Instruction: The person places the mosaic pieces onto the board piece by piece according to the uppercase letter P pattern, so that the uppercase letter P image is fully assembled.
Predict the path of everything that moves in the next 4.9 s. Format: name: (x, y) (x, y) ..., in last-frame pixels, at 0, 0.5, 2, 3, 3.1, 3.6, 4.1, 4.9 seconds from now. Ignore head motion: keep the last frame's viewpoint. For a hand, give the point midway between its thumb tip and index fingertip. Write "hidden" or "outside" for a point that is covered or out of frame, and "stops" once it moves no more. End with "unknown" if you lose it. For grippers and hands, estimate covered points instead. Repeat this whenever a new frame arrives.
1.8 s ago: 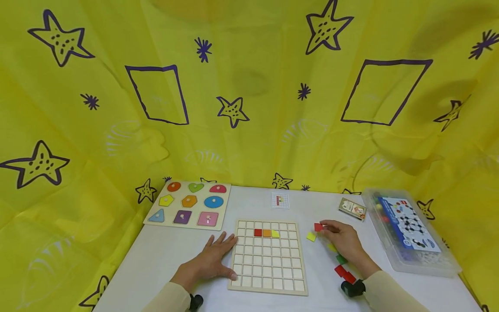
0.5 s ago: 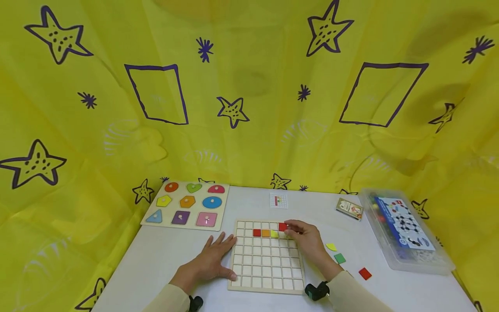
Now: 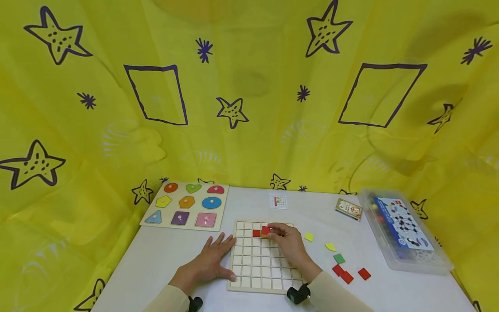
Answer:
red square mosaic tile: (266, 230) (259, 237) (256, 242) stops
right hand: (271, 231) (264, 238) (261, 242) (269, 233) (272, 231) (304, 234) (339, 249) (365, 274)

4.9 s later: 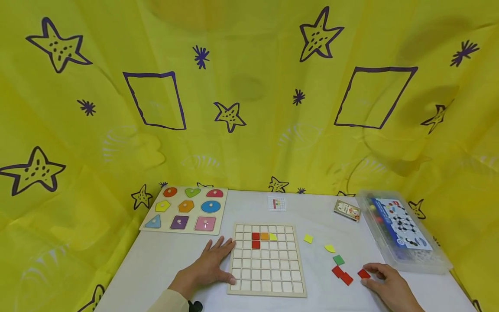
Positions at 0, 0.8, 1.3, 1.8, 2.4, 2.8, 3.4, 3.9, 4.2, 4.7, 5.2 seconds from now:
red square mosaic tile: (363, 274) (353, 258) (352, 251) (347, 240) (335, 231) (326, 229) (311, 228) (299, 230) (289, 232) (272, 238) (262, 244)
right hand: (365, 275) (359, 259) (358, 253) (354, 243) (343, 234) (334, 230) (318, 230) (305, 232) (296, 234) (276, 241) (266, 246)

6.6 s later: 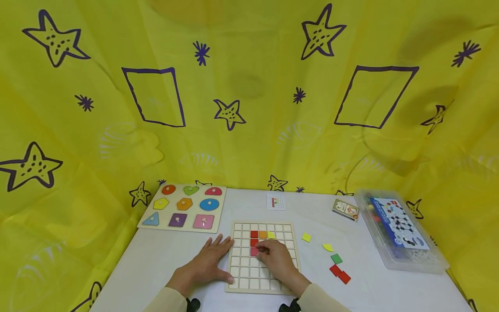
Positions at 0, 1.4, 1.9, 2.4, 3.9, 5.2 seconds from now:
red square mosaic tile: (344, 277) (344, 277) (344, 277) (346, 272) (335, 243) (273, 243)
right hand: (260, 252) (303, 245) (339, 261) (349, 273) (341, 245) (278, 244)

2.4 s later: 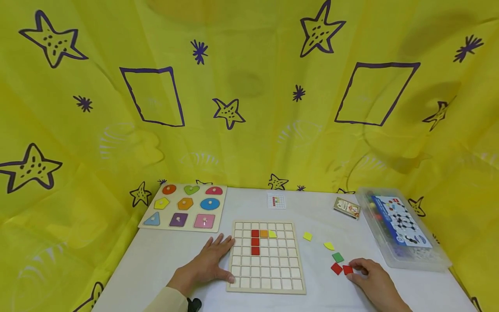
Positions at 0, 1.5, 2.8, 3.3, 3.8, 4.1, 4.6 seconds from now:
red square mosaic tile: (348, 270) (336, 242) (274, 242) (260, 252) (257, 256) (256, 259) (256, 260)
right hand: (351, 272) (342, 244) (278, 243) (264, 254) (261, 258) (260, 260) (259, 262)

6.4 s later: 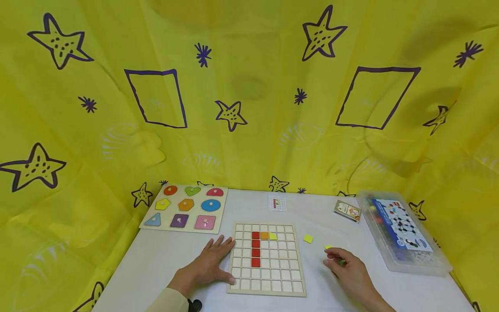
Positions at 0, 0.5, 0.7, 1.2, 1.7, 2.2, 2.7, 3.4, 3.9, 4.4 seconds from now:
red square mosaic tile: (337, 271) (337, 270) (337, 271) (335, 271) (334, 267) (332, 261) (323, 254) (294, 247) (268, 256) (259, 269)
right hand: (328, 257) (340, 271) (340, 272) (339, 273) (338, 268) (338, 263) (329, 255) (299, 249) (272, 258) (262, 271)

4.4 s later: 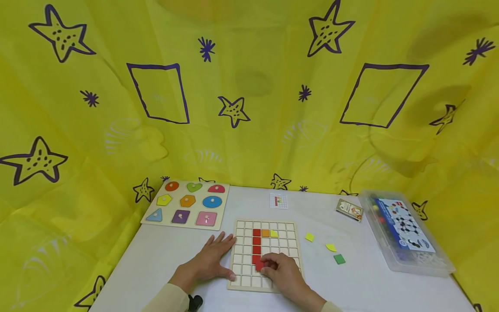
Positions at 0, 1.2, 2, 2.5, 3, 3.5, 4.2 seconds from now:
right hand: (263, 268) (259, 271) (261, 270) (279, 251) (326, 243) (345, 250) (345, 260)

